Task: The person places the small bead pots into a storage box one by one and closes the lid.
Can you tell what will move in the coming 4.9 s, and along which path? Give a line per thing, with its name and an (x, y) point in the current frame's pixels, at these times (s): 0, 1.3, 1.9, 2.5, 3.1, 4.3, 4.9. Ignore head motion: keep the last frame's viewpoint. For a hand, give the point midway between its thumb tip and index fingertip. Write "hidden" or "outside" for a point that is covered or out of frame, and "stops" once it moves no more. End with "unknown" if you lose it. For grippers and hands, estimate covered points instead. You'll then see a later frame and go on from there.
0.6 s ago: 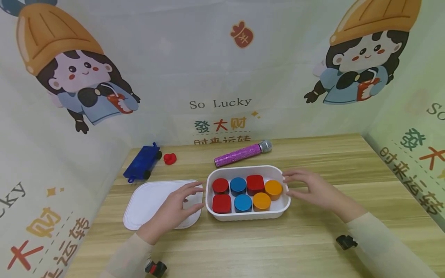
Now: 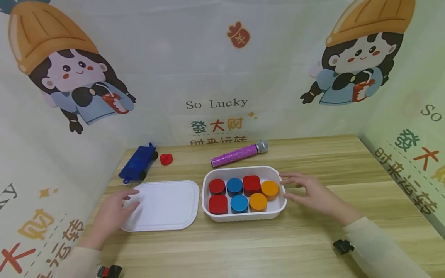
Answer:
white storage box lid: (161, 205) (159, 205) (158, 205) (161, 202) (154, 193) (219, 181) (232, 187)
left hand: (141, 194) (125, 205) (125, 202) (127, 198) (119, 192) (176, 179) (186, 182)

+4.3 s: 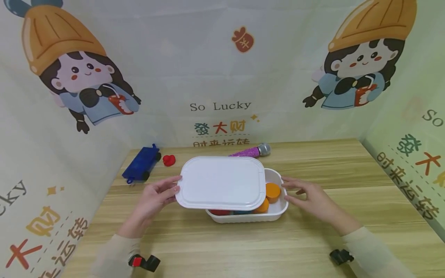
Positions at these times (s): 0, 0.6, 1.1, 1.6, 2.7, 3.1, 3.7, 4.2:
white storage box lid: (221, 182) (234, 189) (237, 188) (238, 184) (245, 186) (246, 190) stops
left hand: (178, 180) (189, 182) (189, 182) (189, 180) (201, 175) (204, 180) (204, 182) (204, 184)
right hand: (273, 188) (271, 181) (272, 184) (278, 181) (276, 178) (275, 184) (274, 186) (274, 187)

